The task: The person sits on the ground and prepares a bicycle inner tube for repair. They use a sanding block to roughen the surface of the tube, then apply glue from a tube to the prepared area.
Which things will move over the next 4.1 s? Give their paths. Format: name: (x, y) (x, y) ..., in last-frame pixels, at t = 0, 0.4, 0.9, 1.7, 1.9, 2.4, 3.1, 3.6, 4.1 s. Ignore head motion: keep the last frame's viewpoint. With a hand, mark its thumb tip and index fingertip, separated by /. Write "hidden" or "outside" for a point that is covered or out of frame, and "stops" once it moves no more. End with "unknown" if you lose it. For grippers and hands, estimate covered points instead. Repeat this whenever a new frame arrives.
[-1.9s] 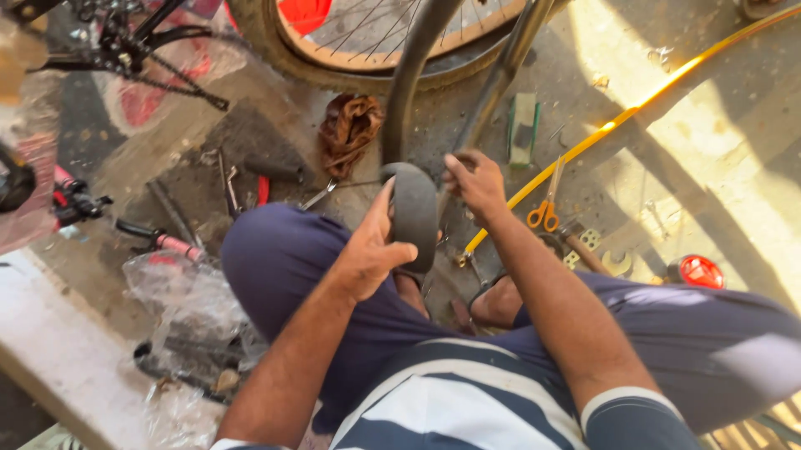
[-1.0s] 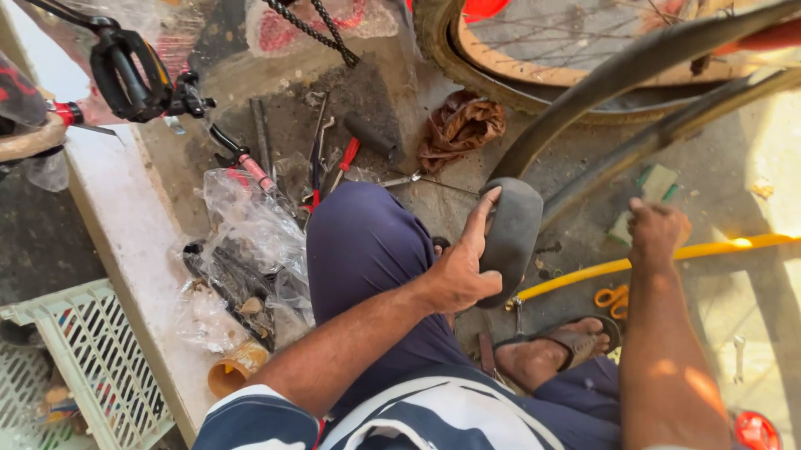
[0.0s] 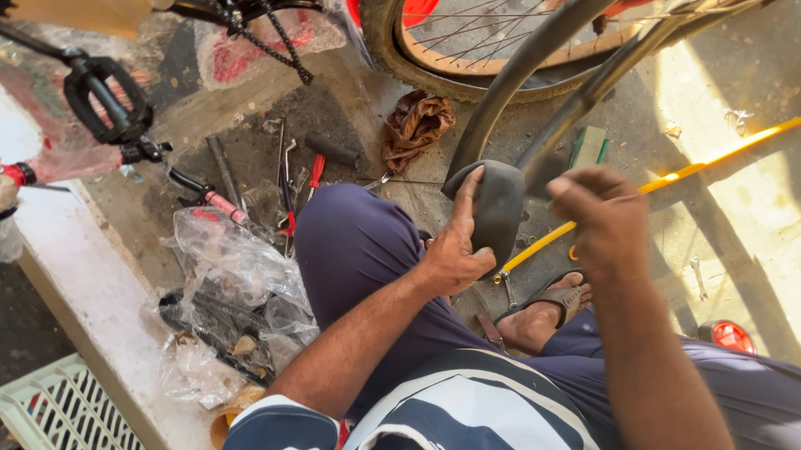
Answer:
black bicycle inner tube: (496, 194) (484, 180) (491, 176) (490, 182) (493, 180) (492, 175) (503, 178) hidden hidden
small black rubber patch: (663, 112) (768, 61) (727, 67) (671, 75) (659, 76) outside stops
left hand: (486, 251)/(478, 164) (474, 240)/(458, 160) (478, 238)/(463, 163) (478, 242)/(463, 171) (479, 243)/(460, 172) (478, 238)/(462, 169) (509, 274)/(480, 204) (251, 339)/(247, 329) (285, 426)/(284, 432)
right hand: (560, 188)/(565, 180) (734, 118)/(731, 106) (586, 250)/(587, 228) (643, 230)/(642, 215) (602, 161)/(609, 156) (585, 184)/(589, 183) (607, 173)/(530, 144) (508, 218)/(491, 219) (516, 239)/(513, 235)

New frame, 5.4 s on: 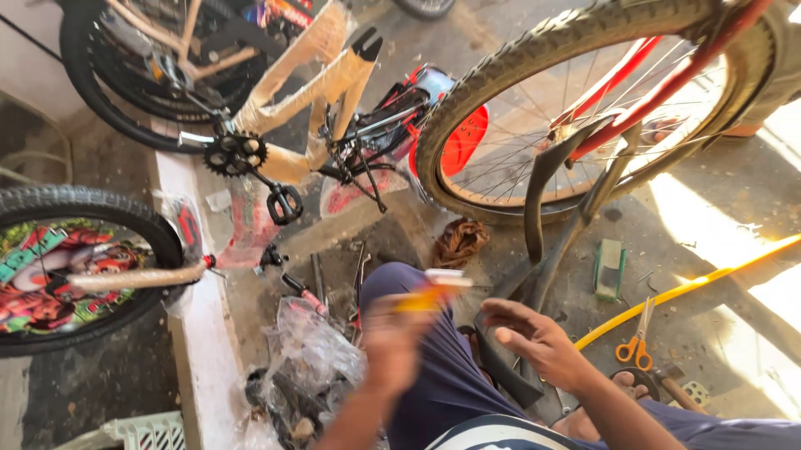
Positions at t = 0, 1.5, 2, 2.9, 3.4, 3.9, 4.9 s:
black bicycle inner tube: (526, 294) (526, 294) (526, 294) (526, 294) (526, 294) (526, 294) (534, 358)
yellow and red glue tube: (423, 297) (588, 364) (594, 371) (587, 364) (573, 371) (531, 383) (618, 408)
left hand: (399, 323)/(404, 308) (589, 349)/(590, 333) (601, 350)/(566, 342) (578, 355)/(576, 333) (564, 328)/(546, 332) (504, 267)/(510, 278) (510, 369)/(526, 381)
right hand: (501, 330)/(489, 305) (571, 364)/(556, 360) (570, 364)/(574, 355) (566, 364)/(570, 354) (554, 367)/(559, 359) (516, 395)/(525, 384) (575, 420)/(600, 407)

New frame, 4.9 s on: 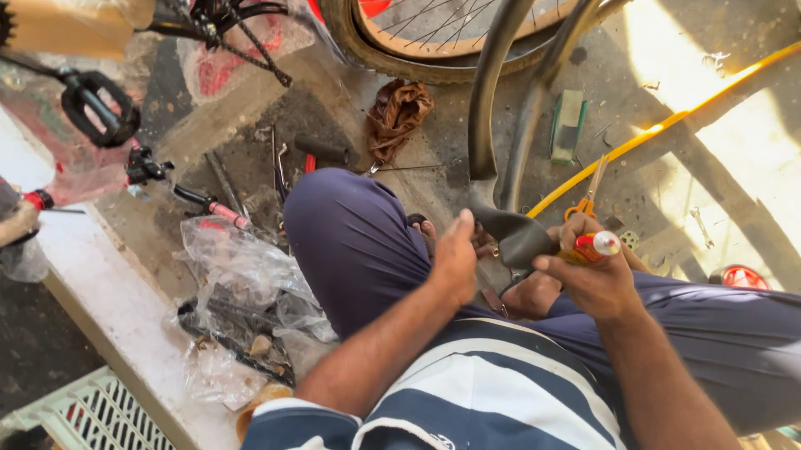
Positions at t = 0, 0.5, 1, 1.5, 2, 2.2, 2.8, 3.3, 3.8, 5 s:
black bicycle inner tube: (504, 225) (529, 212) (529, 238) (442, 185) (370, 164) (363, 167) (369, 167) (373, 167) (382, 159) (376, 164)
yellow and red glue tube: (588, 247) (587, 273) (572, 250) (573, 212) (484, 165) (476, 162) (474, 136) (500, 157) (484, 126) (461, 163)
small black glue cap: hidden (467, 190) (468, 209) (424, 158) (401, 139) stops
left hand: (467, 215)/(485, 223) (451, 187)/(472, 197) (445, 199)/(470, 209) (401, 152)/(427, 158) (379, 135)/(407, 142) stops
right hand: (541, 265)/(569, 250) (546, 284)/(566, 275) (542, 256)/(549, 240) (585, 216)/(598, 193) (497, 166)/(504, 149) (487, 162)/(493, 152) (487, 137)/(494, 127) (511, 158)/(521, 146) (497, 127)/(506, 110) (475, 163)/(476, 153)

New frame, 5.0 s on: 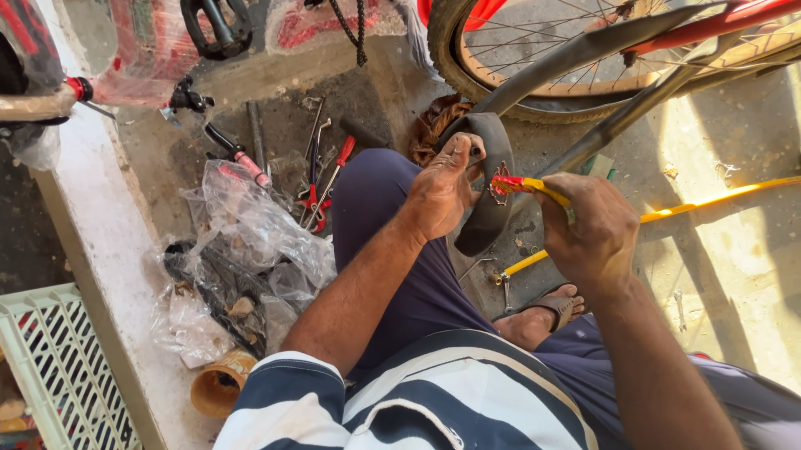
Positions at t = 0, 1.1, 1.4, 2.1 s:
black bicycle inner tube: (496, 153) (499, 150) (501, 149) (508, 123)
yellow and red glue tube: (532, 186) (564, 184) (565, 193) (600, 211)
left hand: (458, 140)/(479, 155) (457, 140)/(476, 153) (453, 137)/(476, 150) (465, 125)/(482, 139)
right hand: (542, 190)/(553, 181) (570, 189)/(589, 176) (590, 203)/(597, 193) (606, 217)/(614, 211)

